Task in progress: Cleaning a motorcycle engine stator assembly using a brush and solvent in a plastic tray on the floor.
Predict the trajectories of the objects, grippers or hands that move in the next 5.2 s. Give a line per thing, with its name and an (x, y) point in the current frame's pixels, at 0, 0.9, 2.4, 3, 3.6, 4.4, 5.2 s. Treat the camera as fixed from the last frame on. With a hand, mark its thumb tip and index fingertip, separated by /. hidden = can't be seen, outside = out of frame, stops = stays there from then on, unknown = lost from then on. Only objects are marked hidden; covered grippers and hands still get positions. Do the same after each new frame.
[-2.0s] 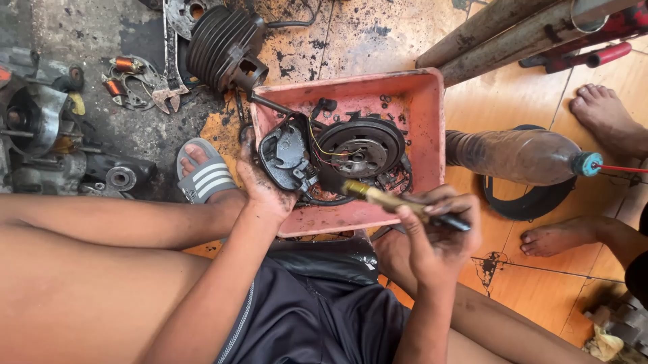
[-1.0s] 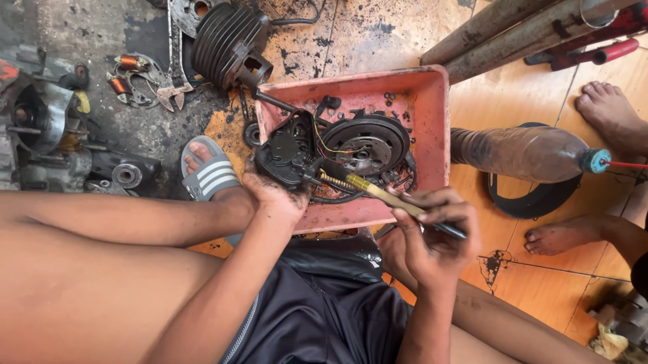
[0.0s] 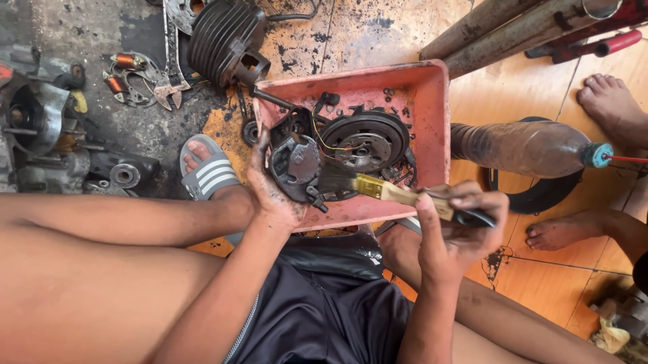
wooden-handled paintbrush: (403, 197) (403, 213) (415, 205) (419, 200) (356, 228) (358, 233) (385, 234)
greasy rounded metal engine housing: (297, 168) (304, 176) (318, 184) (321, 184) (309, 175) (299, 166) (303, 162)
left hand: (267, 124)/(289, 125) (283, 136)/(314, 150) (295, 140)/(312, 142) (287, 147)/(297, 133) (274, 134)/(304, 144) (266, 136)/(295, 127) (279, 132)/(298, 127)
right hand: (420, 195)/(456, 210) (423, 215)/(463, 224) (432, 218)/(473, 227) (437, 222)/(473, 240) (360, 251)/(385, 269) (359, 246)/(392, 257) (398, 251)/(437, 264)

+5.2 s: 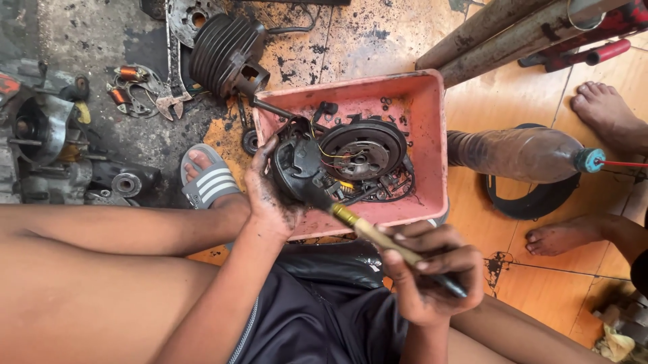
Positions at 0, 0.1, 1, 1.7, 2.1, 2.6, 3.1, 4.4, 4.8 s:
wooden-handled paintbrush: (379, 238) (383, 233) (422, 211) (427, 206) (429, 204) (413, 214) (407, 205) (429, 214) (432, 207)
greasy rounded metal engine housing: (298, 168) (300, 166) (321, 167) (325, 161) (323, 161) (316, 160) (309, 159) (321, 189) (323, 191)
left hand: (274, 139)/(293, 134) (270, 143)/(297, 132) (316, 162)/(323, 140) (310, 154)/(326, 142) (309, 157)/(317, 142) (308, 155)/(310, 143) (294, 147)/(302, 147) (347, 218)/(334, 159) (342, 223)/(315, 146)
right hand: (391, 254)/(430, 267) (400, 248)/(437, 262) (443, 227)/(480, 240) (445, 223)/(482, 240) (440, 212)/(474, 233) (430, 230)/(463, 250) (418, 218)/(455, 227) (459, 225)/(500, 234) (454, 213)/(495, 224)

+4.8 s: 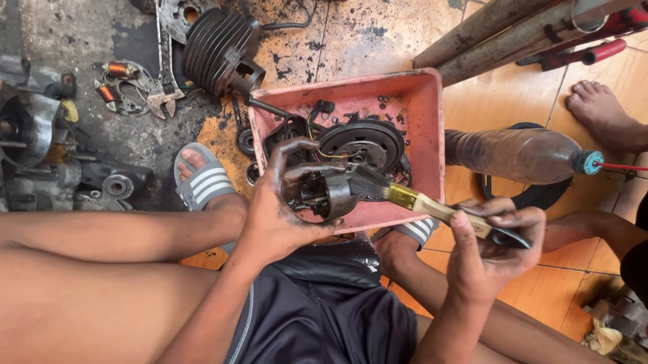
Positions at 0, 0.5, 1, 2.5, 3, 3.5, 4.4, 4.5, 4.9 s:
wooden-handled paintbrush: (435, 209) (447, 210) (393, 215) (415, 229) (422, 217) (373, 242) (380, 224) (369, 227) (375, 236)
greasy rounded metal engine housing: (326, 194) (326, 195) (321, 200) (318, 192) (316, 194) (314, 190) (313, 189) (311, 188) (307, 180)
left hand: (346, 226)/(318, 148) (345, 223)/(316, 146) (343, 230)/(326, 166) (321, 215)/(327, 152) (328, 216)/(324, 151) (323, 213)/(299, 128) (310, 217)/(297, 126) (311, 219)/(301, 129) (296, 196)/(314, 141)
right hand: (459, 215)/(499, 226) (469, 228)/(510, 235) (407, 228)/(444, 233) (434, 245)/(477, 254) (433, 237)/(473, 254) (379, 264)/(405, 273) (389, 246)/(421, 273) (383, 260)/(396, 273) (383, 264)/(418, 285)

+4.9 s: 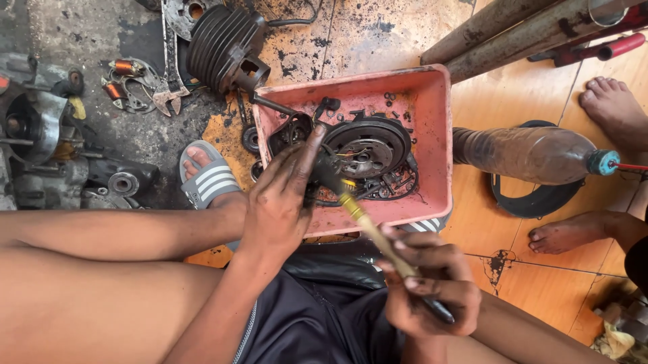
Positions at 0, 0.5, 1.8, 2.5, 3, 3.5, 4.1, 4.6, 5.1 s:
wooden-handled paintbrush: (377, 236) (369, 248) (415, 194) (415, 199) (420, 215) (425, 202) (398, 183) (397, 190) (384, 194)
greasy rounded metal engine housing: (309, 178) (314, 173) (311, 185) (320, 184) (329, 185) (327, 183) (315, 154) (310, 151) (310, 153)
left hand: (298, 193)/(316, 138) (289, 201)/(313, 137) (323, 214)/(271, 115) (334, 217)/(292, 122) (340, 218)/(313, 134) (347, 214)/(309, 135) (319, 153)/(304, 141) (300, 137)/(303, 144) (308, 143)/(305, 149)
right hand: (385, 265)/(420, 286) (382, 285)/(403, 296) (428, 207)/(465, 230) (434, 199)/(476, 222) (443, 224)/(489, 236) (435, 209)/(484, 227) (424, 182)/(454, 191) (404, 198)/(443, 205) (387, 194)/(428, 202)

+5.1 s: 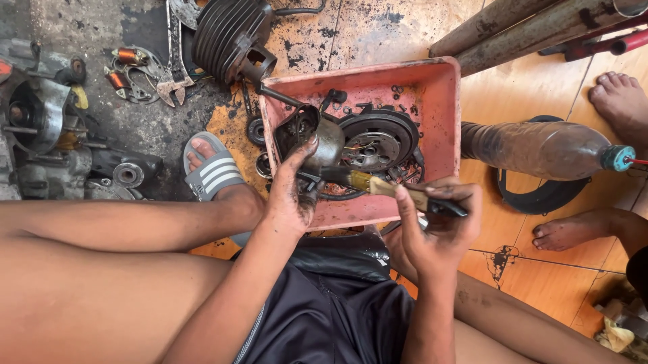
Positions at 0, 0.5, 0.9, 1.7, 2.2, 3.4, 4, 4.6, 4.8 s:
wooden-handled paintbrush: (393, 190) (401, 192) (420, 187) (440, 189) (434, 207) (390, 199) (392, 214) (389, 209) (394, 208)
greasy rounded metal engine housing: (317, 148) (317, 150) (323, 149) (329, 171) (321, 177) (327, 197) (325, 205) (324, 184) (319, 183)
left hand: (316, 138)/(312, 144) (331, 136)/(310, 134) (345, 159)/(302, 154) (343, 193)/(333, 144) (334, 188)/(339, 153) (339, 220)/(354, 183) (332, 231)/(353, 195) (337, 215)/(333, 163) (332, 211)/(332, 161)
right hand: (397, 191)/(438, 199) (417, 179)/(457, 194) (445, 178)/(482, 195) (463, 194)/(506, 215) (449, 226)/(505, 228) (392, 200)/(416, 199) (392, 222)/(415, 224) (384, 217)/(418, 230) (387, 220)/(425, 224)

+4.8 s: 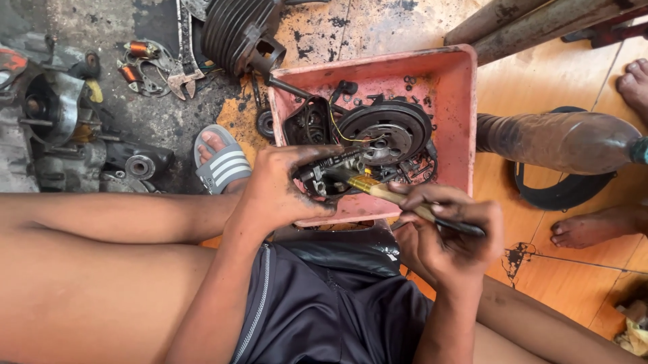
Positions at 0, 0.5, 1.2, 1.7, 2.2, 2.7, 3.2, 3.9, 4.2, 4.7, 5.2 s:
wooden-handled paintbrush: (403, 200) (401, 184) (420, 180) (451, 142) (430, 150) (417, 164) (432, 175) (450, 179) (444, 175) (438, 183) (444, 195)
greasy rounded metal engine housing: (327, 175) (338, 190) (329, 177) (343, 173) (329, 158) (323, 159) (328, 181) (327, 177) stops
left hand: (340, 204)/(340, 153) (353, 221)/(364, 166) (352, 205)/(339, 126) (356, 209)/(341, 121) (313, 147)/(316, 143) (358, 203)/(342, 153) (355, 218)/(353, 168) (330, 203)/(323, 152) (325, 199)/(323, 148) (334, 199)/(331, 147) (335, 196)/(330, 144)
right hand: (395, 213)/(435, 217) (408, 184)/(438, 177) (435, 175)/(475, 176) (474, 167)/(492, 171) (467, 167)/(482, 173) (443, 165)/(481, 175) (457, 187)/(503, 196) (485, 184)/(524, 202) (469, 175)/(508, 193) (465, 185)/(509, 201) (476, 228)/(520, 247)

